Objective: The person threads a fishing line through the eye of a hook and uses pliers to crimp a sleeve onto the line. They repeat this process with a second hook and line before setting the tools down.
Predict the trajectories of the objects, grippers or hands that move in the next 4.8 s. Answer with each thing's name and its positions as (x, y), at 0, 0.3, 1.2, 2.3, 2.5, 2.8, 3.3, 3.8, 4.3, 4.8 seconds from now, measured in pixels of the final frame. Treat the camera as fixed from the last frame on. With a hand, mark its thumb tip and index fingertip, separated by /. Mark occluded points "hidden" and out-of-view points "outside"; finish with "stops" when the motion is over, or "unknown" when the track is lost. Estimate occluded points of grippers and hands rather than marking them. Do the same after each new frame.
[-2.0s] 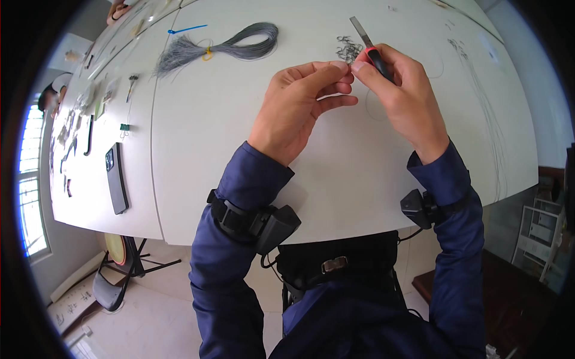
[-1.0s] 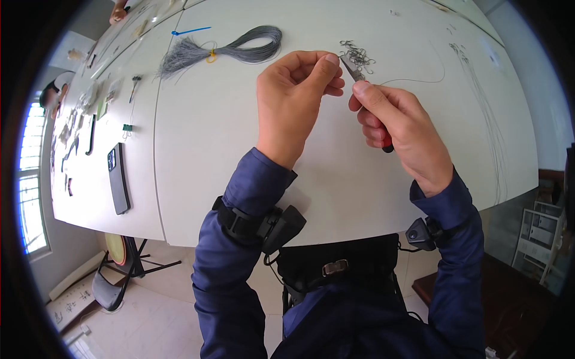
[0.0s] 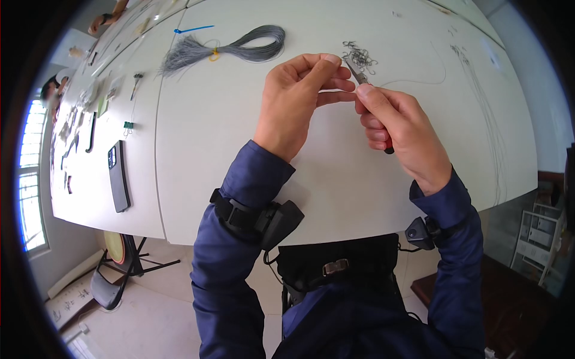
red-handled pliers: (368, 93) (374, 93) (375, 94) (376, 92) (374, 93) (373, 93) (384, 76) (388, 75) (385, 76) (363, 85)
fishing hook with attached line: (342, 58) (348, 61) (347, 63) (350, 62) (347, 66) (347, 69) (355, 67) (363, 70) (357, 72) (331, 59)
left hand: (332, 58)/(341, 65) (341, 67)/(342, 61) (341, 59)/(344, 67) (336, 61)/(341, 60) (341, 64)/(341, 69) (339, 67)/(342, 72) (339, 61)/(351, 64) (356, 76)/(353, 67) (347, 78)/(347, 71) (330, 63)/(323, 60)
right hand: (362, 83)/(361, 118) (367, 84)/(368, 119) (365, 87)/(371, 122) (368, 84)/(375, 119) (366, 85)/(374, 120) (366, 84)/(372, 120) (370, 73)/(362, 91) (381, 70)/(376, 88) (376, 72)/(373, 93) (352, 84)/(368, 107)

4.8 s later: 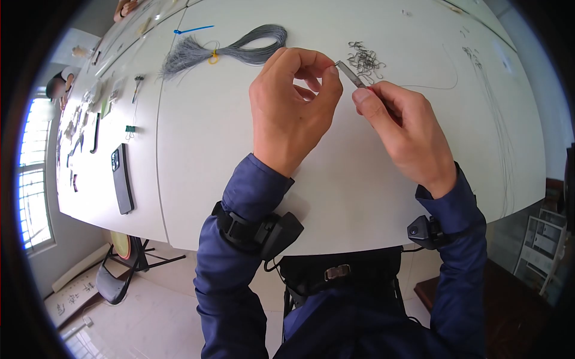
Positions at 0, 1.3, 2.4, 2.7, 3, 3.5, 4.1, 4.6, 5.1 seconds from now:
red-handled pliers: (369, 94) (346, 141) (359, 147) stops
fishing hook with attached line: (335, 65) (330, 53) (415, 72) hidden hidden (551, 109) (471, 52) hidden hidden
left hand: (334, 69)/(326, 66) (321, 55)/(327, 61) (378, 100)/(373, 103) (376, 106)/(371, 105) (382, 120)/(378, 119) (396, 158)/(399, 153) (358, 95)/(360, 93) (342, 80)/(344, 78) (222, 53)/(227, 40)
right hand: (358, 95)/(375, 118) (350, 151)/(348, 121) (435, 72)/(425, 73) unknown

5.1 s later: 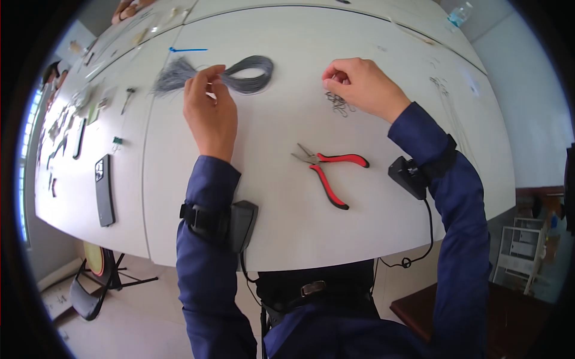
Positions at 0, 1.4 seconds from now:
left hand: (217, 80)/(222, 68) (237, 91)/(232, 70)
right hand: (328, 82)/(331, 81) (321, 6)/(314, 13)

